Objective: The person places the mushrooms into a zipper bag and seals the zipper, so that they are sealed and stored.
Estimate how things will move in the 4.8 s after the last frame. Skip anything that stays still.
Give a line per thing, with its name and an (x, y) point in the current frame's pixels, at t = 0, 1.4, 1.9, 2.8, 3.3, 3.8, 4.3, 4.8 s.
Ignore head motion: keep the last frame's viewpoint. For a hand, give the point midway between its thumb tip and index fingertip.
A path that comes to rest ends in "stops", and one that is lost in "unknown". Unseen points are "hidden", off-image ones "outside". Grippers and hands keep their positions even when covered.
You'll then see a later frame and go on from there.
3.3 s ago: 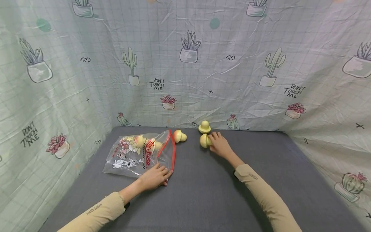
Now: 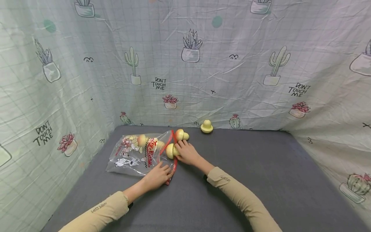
pale yellow mushroom: (172, 151) (172, 149) (169, 148) (167, 148) (164, 148) (162, 148) (161, 148) (158, 148)
right hand: (175, 152) (177, 156) (174, 156) (175, 157) (171, 155) (168, 156) stops

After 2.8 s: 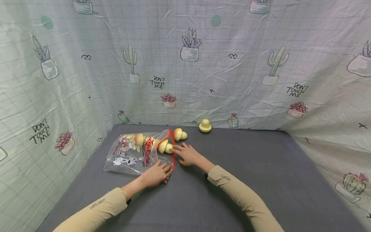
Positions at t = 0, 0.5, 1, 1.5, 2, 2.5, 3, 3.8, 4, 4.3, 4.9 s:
pale yellow mushroom: (165, 147) (162, 147) (160, 147) (159, 147) (156, 147) (155, 148) (152, 148) (150, 149) stops
right hand: (173, 156) (169, 154) (166, 155) (166, 155) (164, 156) (164, 156) (162, 156) (159, 158) (158, 158) (157, 159) (161, 158)

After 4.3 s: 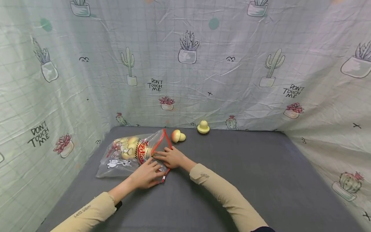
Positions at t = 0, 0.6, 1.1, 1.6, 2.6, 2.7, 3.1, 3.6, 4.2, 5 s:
right hand: (156, 161) (160, 160) (164, 158) (170, 156) (192, 143) (193, 141) (197, 136) (202, 128) stops

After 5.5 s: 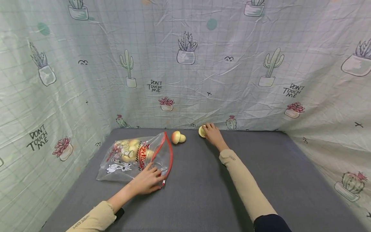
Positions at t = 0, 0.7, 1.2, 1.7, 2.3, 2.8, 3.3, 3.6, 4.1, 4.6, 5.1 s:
pale yellow mushroom: (203, 131) (204, 132) (206, 134) (206, 135) (204, 138) (200, 139) (195, 143) (191, 147) (186, 149) (178, 151) (170, 155)
right hand: (202, 131) (203, 134) (205, 136) (206, 138) (205, 141) (201, 141) (196, 145) (193, 148) (187, 150) (179, 151) (172, 155)

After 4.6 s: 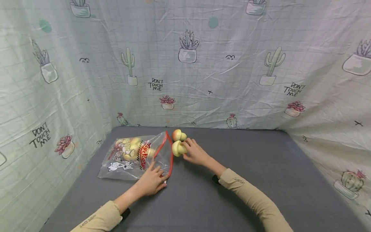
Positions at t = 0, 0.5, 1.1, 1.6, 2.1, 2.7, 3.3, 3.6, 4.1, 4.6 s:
pale yellow mushroom: (179, 149) (171, 153) (168, 155) (167, 152) (168, 150) (167, 151) stops
right hand: (180, 150) (173, 154) (170, 156) (169, 153) (170, 151) (172, 155) stops

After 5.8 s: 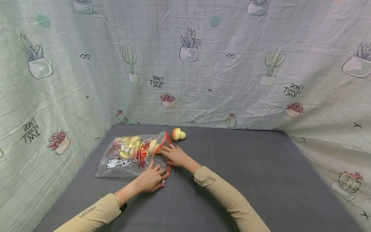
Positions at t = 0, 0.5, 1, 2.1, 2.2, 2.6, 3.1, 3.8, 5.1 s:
right hand: (160, 158) (160, 159) (163, 155) (159, 156) (159, 156) (162, 155) (166, 155) (172, 150) (180, 135)

